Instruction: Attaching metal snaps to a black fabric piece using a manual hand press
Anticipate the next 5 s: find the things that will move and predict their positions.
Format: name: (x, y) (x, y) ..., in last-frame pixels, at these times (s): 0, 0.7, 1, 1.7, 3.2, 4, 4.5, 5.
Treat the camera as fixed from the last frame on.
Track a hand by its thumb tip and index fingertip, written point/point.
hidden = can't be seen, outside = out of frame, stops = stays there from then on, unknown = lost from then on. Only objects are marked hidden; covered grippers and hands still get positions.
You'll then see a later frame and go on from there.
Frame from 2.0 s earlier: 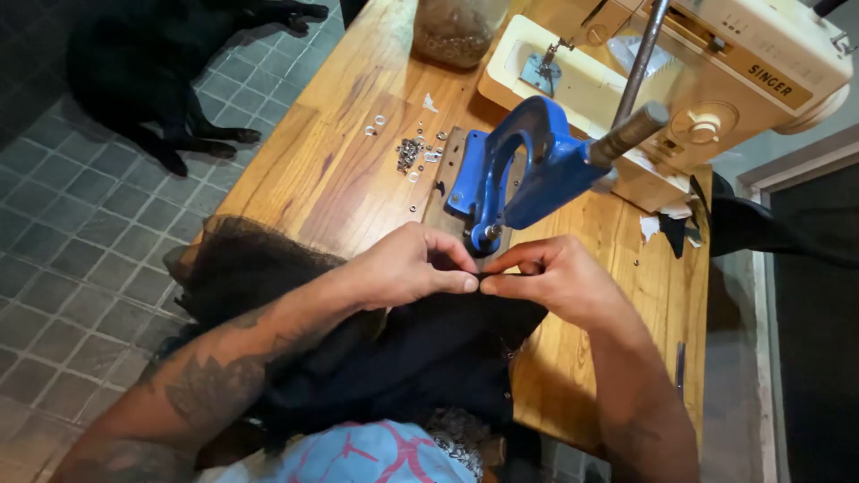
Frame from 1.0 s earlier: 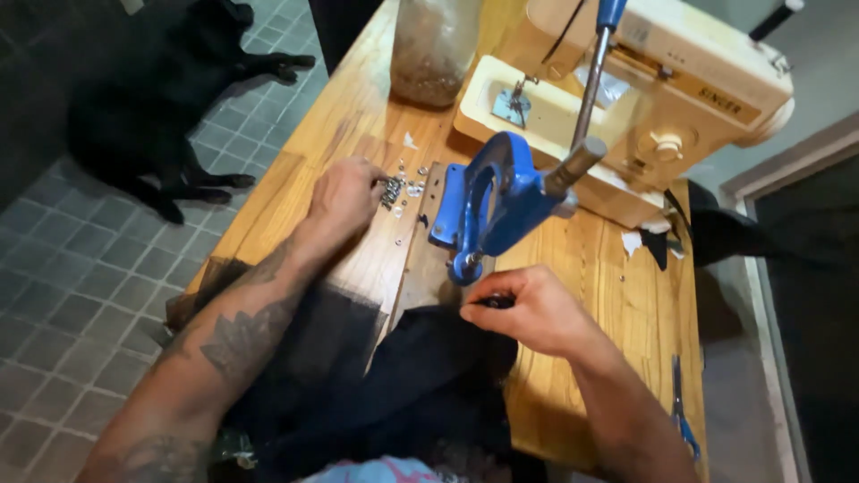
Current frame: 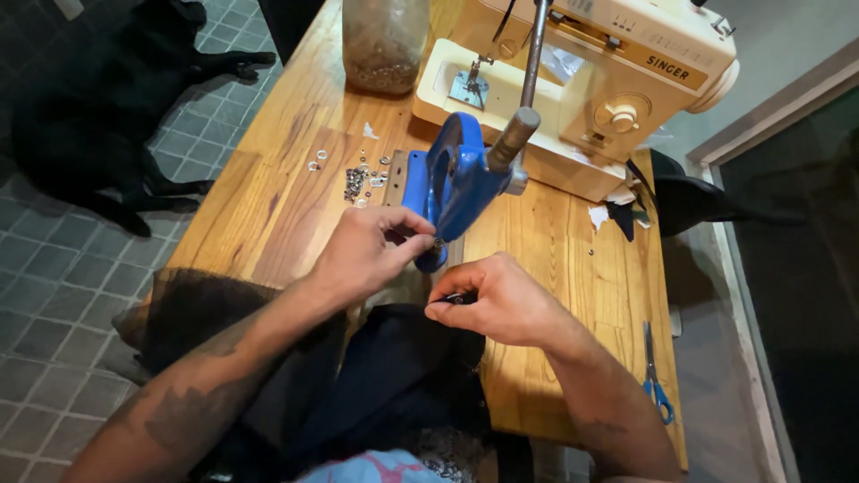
black fabric piece: (376, 376) (377, 384) (378, 384) (378, 383) (373, 381) (376, 364) (374, 366) (378, 358)
left hand: (429, 240)/(432, 232) (432, 248)/(443, 238) (435, 247)/(445, 240) (435, 250)/(441, 238) (434, 301)/(434, 300) (428, 273)/(426, 274) (427, 272)/(427, 270) (429, 247)/(430, 247)
right hand: (432, 313)/(428, 307) (433, 317)/(428, 312) (433, 316)/(430, 311) (433, 316)/(429, 311) (446, 304)/(446, 295) (447, 262)/(448, 270) (448, 268)/(467, 266) (437, 244)/(460, 247)

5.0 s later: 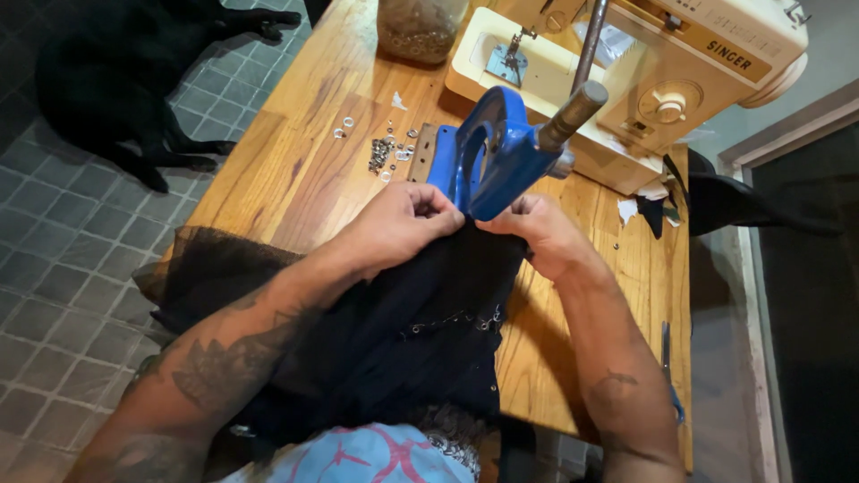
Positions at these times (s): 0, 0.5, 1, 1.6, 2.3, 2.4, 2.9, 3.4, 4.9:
small silver scissors: hidden hidden hidden hidden (503, 229) (517, 234) (512, 257) (499, 240) (488, 238)
right hand: (467, 219)/(490, 223) (479, 228)/(478, 214) (474, 234)/(468, 215) (470, 231)/(475, 232) (522, 235)/(497, 206) (521, 256)/(506, 214) (514, 280)/(487, 262) (505, 257)/(489, 257) (492, 244)/(473, 240)

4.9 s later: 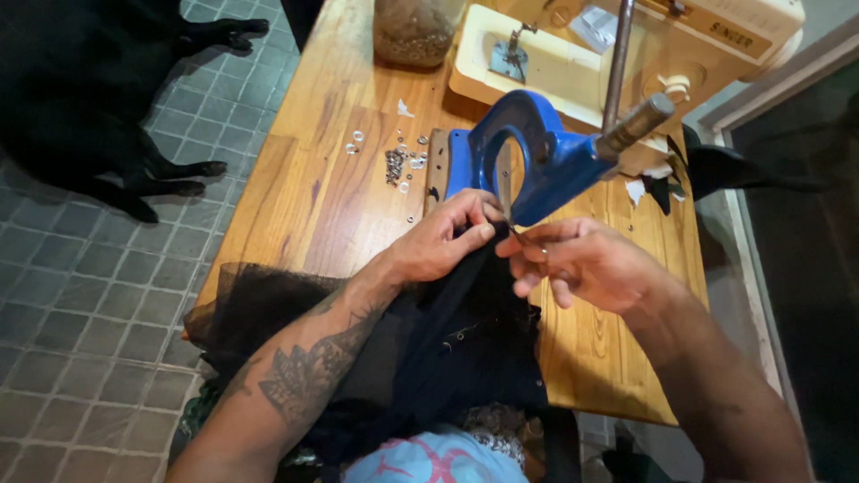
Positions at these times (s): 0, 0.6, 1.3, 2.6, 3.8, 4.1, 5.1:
hand press lever with blue grip: (620, 47) (620, 47) (620, 47) (620, 47) (620, 47) (620, 47) (729, 36)
small silver scissors: (529, 247) (528, 253) (527, 252) (525, 259) (556, 235) (547, 233) (557, 255)
right hand: (533, 252)/(513, 250) (542, 252)/(514, 263) (536, 252)/(510, 258) (529, 258)/(516, 251) (554, 247)/(555, 237) (550, 252)/(550, 263) outside

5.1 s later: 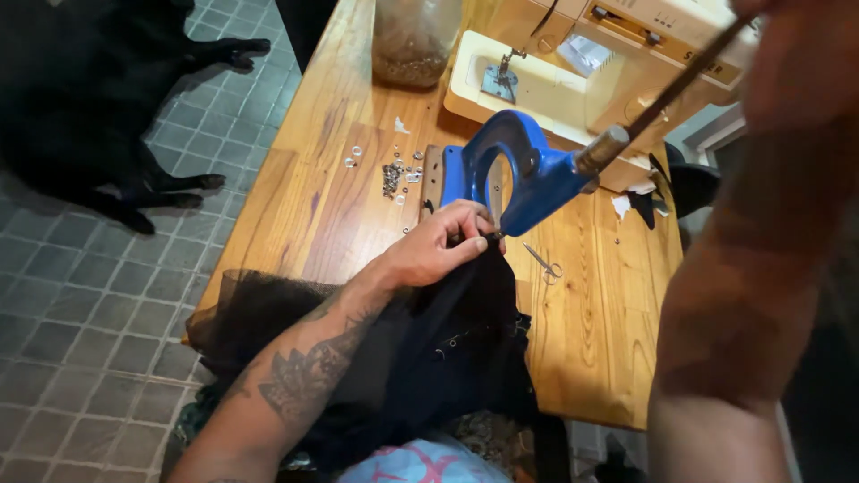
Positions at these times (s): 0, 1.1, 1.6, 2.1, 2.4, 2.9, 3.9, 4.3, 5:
black fabric piece: (423, 352) (435, 343) (454, 334) (458, 338) (460, 343) (447, 339) (432, 339) (441, 339) (453, 327)
hand press lever with blue grip: (698, 67) (825, 229) outside (809, 302) (786, 309) (763, 304) (610, 38) stops
left hand: (481, 241)/(466, 245) (495, 239)/(491, 226) (505, 259)/(492, 237) (503, 253)/(490, 239) (503, 253)/(491, 240) (501, 251)/(491, 239) (499, 260)/(492, 233) (504, 257)/(494, 231) (501, 241)/(484, 235)
right hand: outside/(837, 25) outside outside outside/(831, 426) outside/(807, 439) outside/(800, 430) (623, 23)/outside (548, 147)/(550, 109) (495, 240)/(496, 220)

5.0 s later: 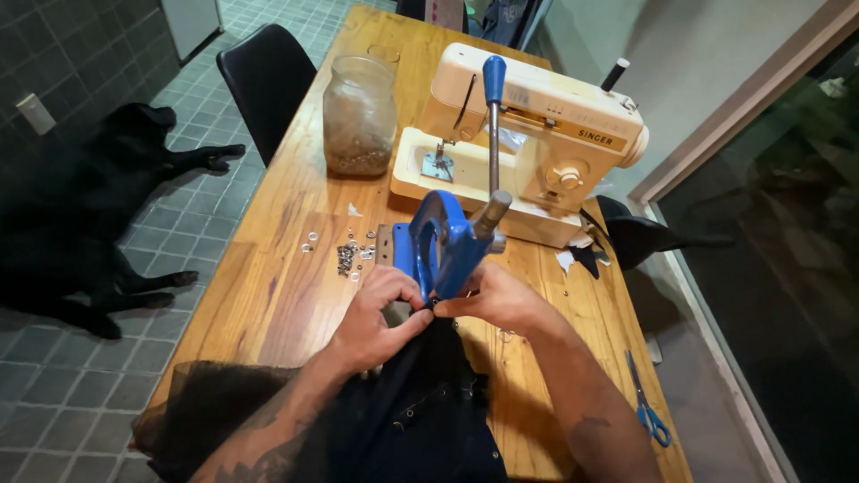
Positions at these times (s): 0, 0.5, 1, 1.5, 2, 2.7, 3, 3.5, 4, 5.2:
black fabric piece: (396, 405) (398, 415) (411, 439) (401, 430) (452, 444) (399, 423) (394, 424) stops
left hand: (434, 313)/(417, 309) (433, 321)/(421, 321) (404, 396)/(397, 391) (340, 388)/(347, 364) (387, 392)/(397, 404) (362, 337)/(371, 329) (360, 341)/(369, 332) (364, 345)/(371, 336) stops
right hand: (430, 312)/(430, 294) (431, 324)/(439, 312) (467, 341)/(480, 335) (492, 331)/(503, 328) (572, 344)/(583, 333) (469, 324)/(472, 312) (455, 329)/(452, 316) (453, 323)/(453, 318) stops

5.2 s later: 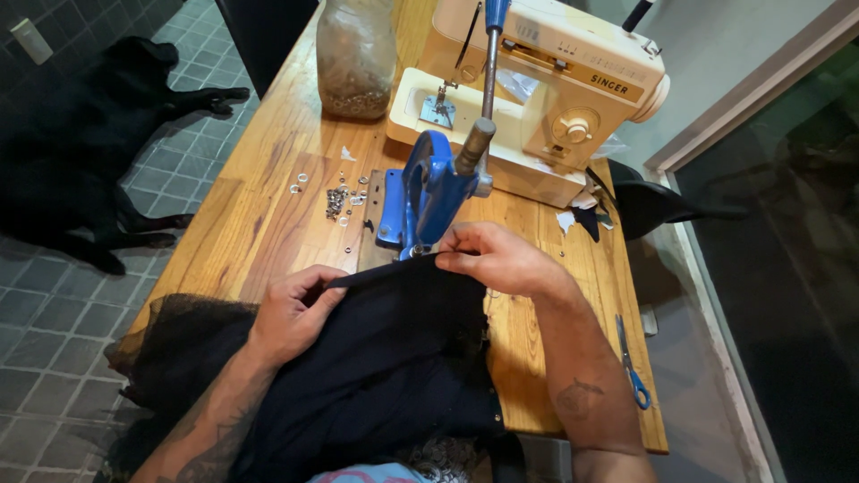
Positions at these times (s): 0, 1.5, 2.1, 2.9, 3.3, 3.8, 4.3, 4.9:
black fabric piece: (369, 365) (348, 388) (344, 394) (343, 388) (338, 389) (354, 399) (373, 387) (370, 391)
left hand: (343, 285)/(351, 281) (341, 320)/(354, 317) (364, 345)/(359, 334) (355, 320)/(353, 311) (371, 322)/(367, 309) (330, 218)/(331, 212) (332, 217)/(331, 208) (335, 204)/(332, 198)
right hand: (437, 263)/(436, 260) (460, 319)/(462, 316) (453, 333)/(471, 325) (433, 277)/(456, 288) (433, 310)/(447, 325) (423, 315)/(442, 326) stops

